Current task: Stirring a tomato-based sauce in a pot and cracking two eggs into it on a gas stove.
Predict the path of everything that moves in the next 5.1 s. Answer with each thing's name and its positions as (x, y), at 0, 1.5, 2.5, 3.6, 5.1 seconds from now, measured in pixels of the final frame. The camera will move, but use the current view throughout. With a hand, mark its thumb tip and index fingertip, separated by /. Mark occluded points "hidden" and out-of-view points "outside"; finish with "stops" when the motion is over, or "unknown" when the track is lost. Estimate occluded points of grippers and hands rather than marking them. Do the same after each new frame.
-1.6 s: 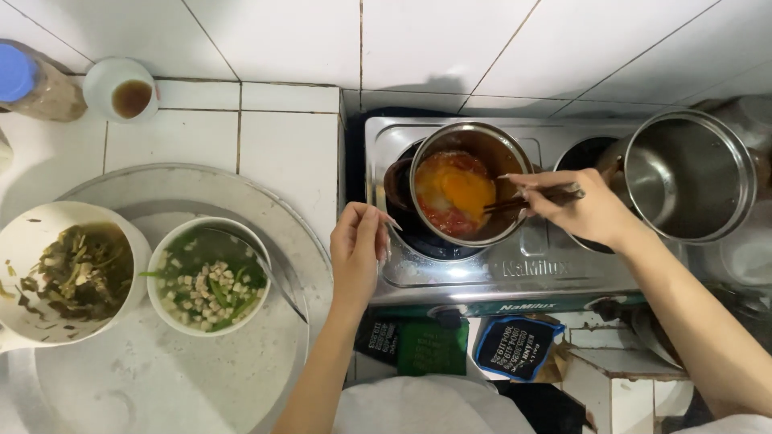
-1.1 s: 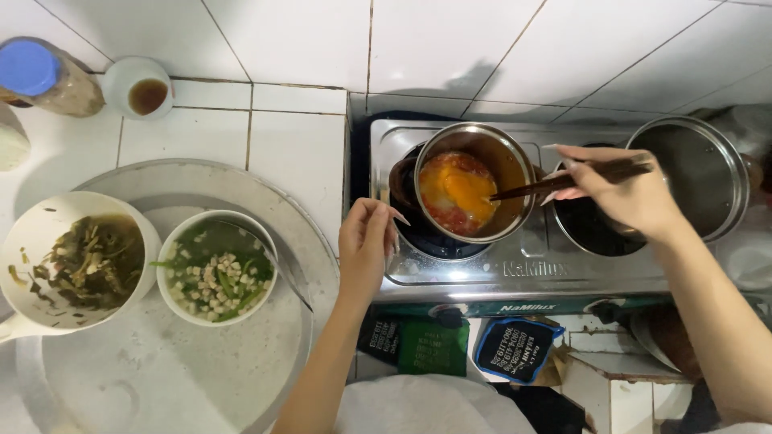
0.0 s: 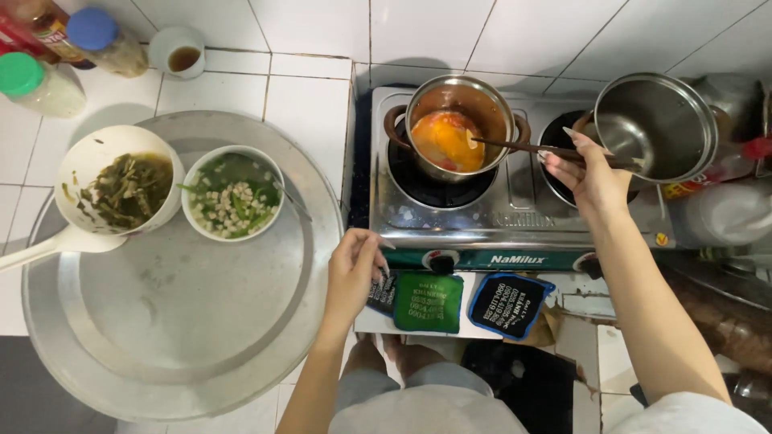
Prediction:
pair of dark wooden chopsticks: (555, 152) outside (747, 374) (468, 79) (478, 107)
left hand: (372, 237)/(380, 242) outside (464, 330)/(470, 332) (377, 189)/(382, 193) (346, 164)/(351, 169)
right hand: (584, 143)/(570, 134) outside outside/(763, 377) (476, 56)/(469, 77) (489, 79)/(484, 102)

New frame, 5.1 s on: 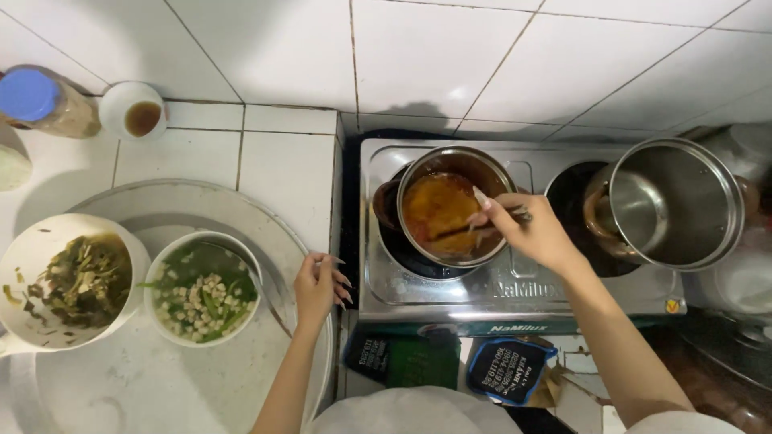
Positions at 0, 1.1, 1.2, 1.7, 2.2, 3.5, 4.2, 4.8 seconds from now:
pair of dark wooden chopsticks: (478, 224) (477, 223) (476, 233) (482, 222) (494, 210) (478, 227) (462, 222) (461, 216)
right hand: (491, 198)/(484, 215) (478, 205)/(471, 216) (478, 211)/(473, 219) (487, 205)/(480, 217) (491, 188)/(482, 201) (484, 197)/(476, 210) (468, 192)/(459, 210) (466, 183)/(459, 203)

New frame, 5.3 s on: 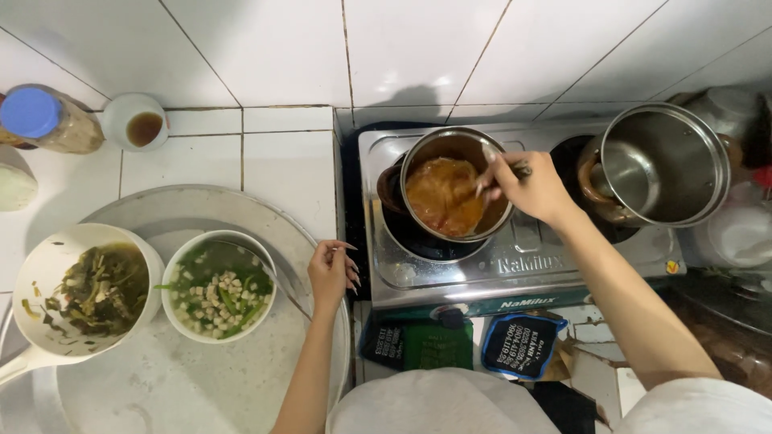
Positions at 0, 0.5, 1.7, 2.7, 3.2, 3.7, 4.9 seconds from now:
pair of dark wooden chopsticks: (487, 187) (507, 193) (488, 191) (469, 189) (463, 174) (487, 187) (486, 193)
right hand: (492, 153)/(483, 175) (507, 163)/(499, 186) (506, 159)/(493, 181) (470, 158)/(467, 171) (465, 152)/(462, 167) (494, 160)/(486, 176) (491, 164)/(483, 179)

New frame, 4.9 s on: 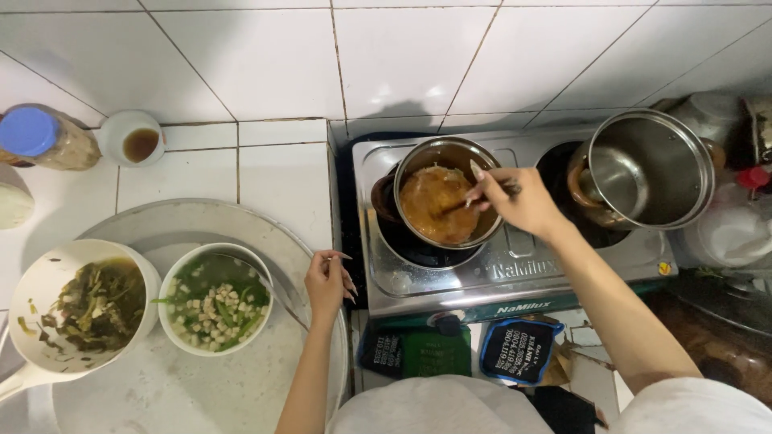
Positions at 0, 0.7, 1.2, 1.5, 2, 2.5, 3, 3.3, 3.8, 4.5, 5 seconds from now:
pair of dark wooden chopsticks: (480, 199) (488, 213) (477, 197) (514, 210) (511, 292) (294, 336) (274, 335) (282, 325) stops
clear plastic jar of beige seasoning: (65, 145) (65, 145) (65, 145) (65, 145) (65, 145) (65, 145) (65, 145) (65, 145) (91, 154) (120, 324) (270, 400)
round blue jar lid: (28, 131) (28, 131) (28, 131) (28, 131) (28, 131) (28, 131) (28, 131) (28, 131) (41, 136) (23, 337) (229, 423)
left hand: (335, 255)/(341, 255) (335, 255)/(342, 256) (341, 259)/(346, 258) (351, 279)/(354, 274) (333, 369)/(332, 355) outside outside outside outside (92, 388)/outside outside
right hand: (481, 172)/(475, 187) (495, 180)/(487, 201) (490, 191)/(483, 201) (513, 208)/(500, 210) (498, 324)/(497, 328) (337, 391)/(303, 387) (275, 384)/(247, 372) (9, 196)/outside outside/(8, 121) outside outside

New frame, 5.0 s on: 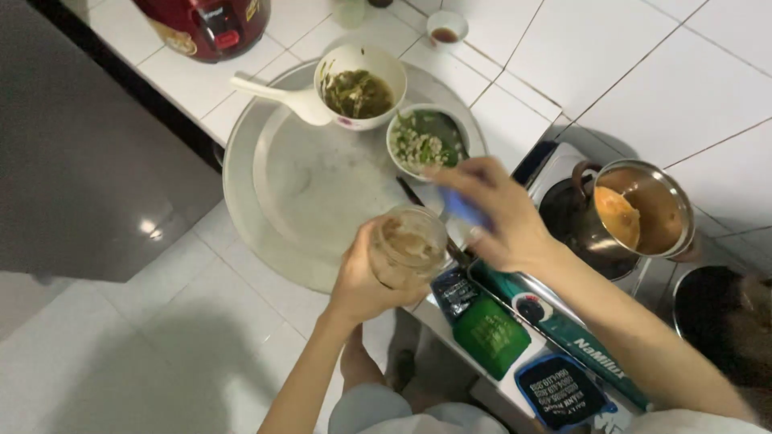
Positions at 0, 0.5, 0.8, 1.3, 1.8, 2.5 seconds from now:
clear plastic jar of beige seasoning: (405, 250) (368, 264) (397, 240) (447, 243) (500, 278) (564, 285)
round blue jar lid: (464, 205) (419, 255) (412, 257) (400, 262) (388, 266) (388, 266)
small white plastic spoon: hidden (378, 260) (403, 232) (464, 235) (544, 277) (623, 308)
left hand: (422, 288)/(386, 216) (396, 299)/(342, 230) (409, 261)/(375, 199) (450, 254)/(441, 199) (506, 288)/(520, 225) (591, 305)/(619, 240)
right hand: (464, 226)/(445, 170) (411, 275)/(440, 236) (473, 237)/(482, 231) (468, 248)/(474, 265) (549, 285)/(552, 299) (666, 335)/(645, 355)

